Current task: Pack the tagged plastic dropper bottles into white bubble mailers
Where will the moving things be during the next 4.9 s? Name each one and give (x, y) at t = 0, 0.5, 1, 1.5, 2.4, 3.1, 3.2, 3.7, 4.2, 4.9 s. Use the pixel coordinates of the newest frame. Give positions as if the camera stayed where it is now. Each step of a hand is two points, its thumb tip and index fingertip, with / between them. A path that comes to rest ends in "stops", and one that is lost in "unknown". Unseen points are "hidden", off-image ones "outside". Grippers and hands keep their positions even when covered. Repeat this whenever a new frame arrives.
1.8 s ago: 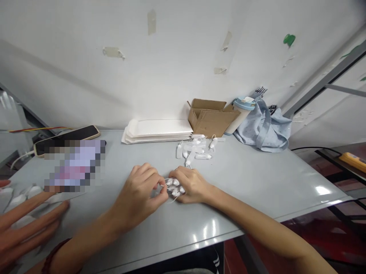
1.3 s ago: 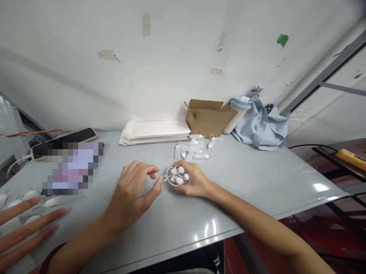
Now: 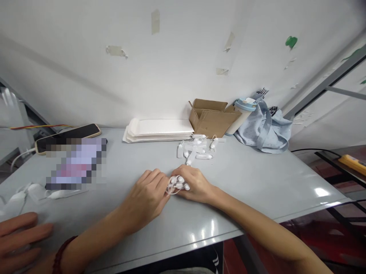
left hand: (168, 186)/(167, 194) (169, 186)/(166, 193) (168, 183)/(172, 182) (167, 184)/(168, 186) (166, 185)/(164, 189) (160, 169)/(156, 177) (164, 178)/(164, 177) (161, 183)/(165, 180) (167, 183)/(166, 183) (168, 180)/(158, 189)
right hand: (171, 189)/(171, 180) (172, 184)/(171, 180) (173, 184)/(173, 176) (174, 184)/(173, 176) (172, 186)/(171, 177) (176, 185)/(171, 171) (174, 188)/(169, 172) (174, 192)/(167, 173) (174, 189)/(169, 176) (173, 188)/(170, 177)

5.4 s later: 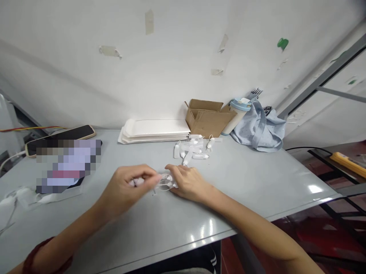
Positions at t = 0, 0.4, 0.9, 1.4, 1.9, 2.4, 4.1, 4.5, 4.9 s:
bunch of plastic dropper bottles: (170, 180) (170, 189) (169, 182) (168, 181) (167, 180) (177, 170) (175, 171) (172, 171) (168, 176)
handful of small white caps: (136, 182) hidden hidden hidden (143, 194) (135, 192) hidden hidden hidden
left hand: (158, 175)/(154, 182) (164, 188)/(159, 194) (163, 182)/(153, 197) (166, 182)/(160, 191) (162, 180)/(161, 193) (149, 172)/(153, 183) (80, 147)/(85, 148) unknown
right hand: (171, 184)/(166, 170) (165, 184)/(162, 176) (167, 186)/(167, 175) (169, 183)/(167, 175) (171, 175)/(168, 172) (177, 169)/(174, 160) (176, 174)/(174, 165) (176, 175)/(173, 166) (174, 181)/(169, 171)

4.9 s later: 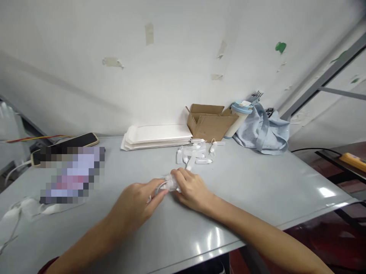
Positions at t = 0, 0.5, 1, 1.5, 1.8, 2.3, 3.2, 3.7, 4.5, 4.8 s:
bunch of plastic dropper bottles: (171, 183) (170, 184) (171, 184) (170, 185) (170, 186) (171, 183) (170, 186) (176, 176) (171, 190) (168, 187)
left hand: (163, 189)/(160, 191) (167, 187)/(162, 200) (169, 190)/(160, 203) (169, 193)/(163, 198) (169, 189)/(160, 202) (167, 186)/(163, 201) (173, 191)/(158, 204) (166, 187)/(160, 200) (167, 199)/(174, 192) (174, 202)/(176, 195)
right hand: (177, 188)/(171, 177) (179, 184)/(170, 176) (180, 184)/(171, 176) (177, 184)/(170, 177) (178, 185)/(170, 178) (179, 178)/(173, 174) (178, 184)/(171, 177) (188, 177)/(178, 167) (180, 190)/(173, 186) (178, 191)/(173, 187)

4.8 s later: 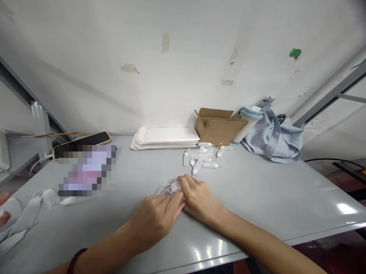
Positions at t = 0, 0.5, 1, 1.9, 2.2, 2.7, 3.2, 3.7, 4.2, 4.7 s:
bunch of plastic dropper bottles: (176, 188) (176, 188) (180, 190) (181, 184) (180, 186) (180, 185) (181, 183) (189, 177) (187, 178) (186, 179)
handful of small white caps: hidden hidden hidden (165, 198) hidden hidden hidden (147, 179) hidden hidden
left hand: (182, 203)/(184, 196) (182, 202)/(187, 193) (179, 200)/(181, 194) (179, 189)/(177, 198) (178, 188)/(175, 205) (180, 186)/(176, 204) (182, 187)/(175, 204) (156, 167)/(158, 175) (147, 149)/(138, 155) (170, 141)/(167, 146)
right hand: (185, 193)/(180, 188) (188, 197)/(179, 188) (189, 194)/(182, 187) (193, 188)/(184, 178) (190, 187)/(183, 179) (191, 186)/(184, 178) (192, 186)/(185, 178) (200, 181)/(191, 171) (199, 182)/(191, 172) (197, 183)/(189, 173)

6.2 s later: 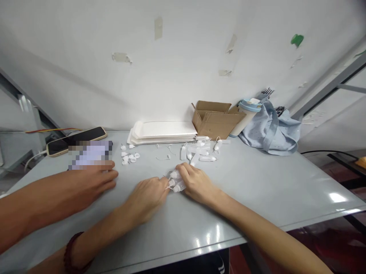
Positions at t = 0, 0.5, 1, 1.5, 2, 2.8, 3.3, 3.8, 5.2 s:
bunch of plastic dropper bottles: (177, 181) (183, 174) (199, 155) (190, 170) (200, 157) (207, 152) (211, 143) (223, 140) (224, 150)
clear plastic tags: hidden (163, 179) (145, 160) (123, 167) stops
bunch of white tag strings: hidden hidden hidden (168, 178) (139, 159) (164, 149) stops
left hand: (166, 186)/(162, 196) (166, 182)/(148, 191) (154, 167)/(138, 182) (168, 179)/(165, 195) (147, 154)/(151, 162) (165, 164)/(168, 163) (165, 170)/(167, 169) stops
right hand: (189, 180)/(178, 174) (194, 176)/(182, 165) (194, 160)/(195, 154) (182, 179)/(182, 170) (188, 163)/(192, 157) (193, 159)/(195, 158) (207, 145)/(210, 138) (215, 140)/(215, 138) (229, 135)/(235, 136)

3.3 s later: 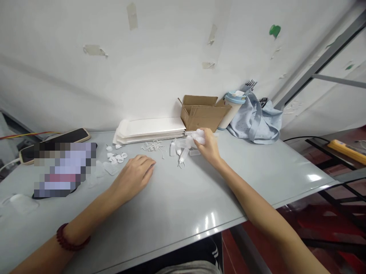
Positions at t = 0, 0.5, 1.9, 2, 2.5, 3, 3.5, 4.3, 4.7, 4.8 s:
bunch of plastic dropper bottles: (198, 137) (209, 133) (211, 143) stops
tagged dropper bottle: hidden hidden hidden hidden hidden (220, 131) (217, 135) (226, 126) (217, 131) (215, 134)
left hand: (153, 167)/(156, 166) (154, 168)/(158, 166) (154, 168)/(157, 165) (154, 168)/(157, 165) (154, 168)/(157, 165) (154, 168)/(157, 164) (156, 168)/(160, 166) (196, 157)/(196, 148) (192, 144)/(191, 143) (187, 142)/(184, 143)
right hand: (195, 140)/(197, 132) (203, 134)/(203, 132) (216, 128)/(223, 129) (218, 126)/(218, 131) (218, 134)/(219, 134) (224, 134)/(220, 131) (216, 138)/(213, 134) (220, 127)/(218, 134) (214, 133)/(212, 134) (214, 136)/(212, 135)

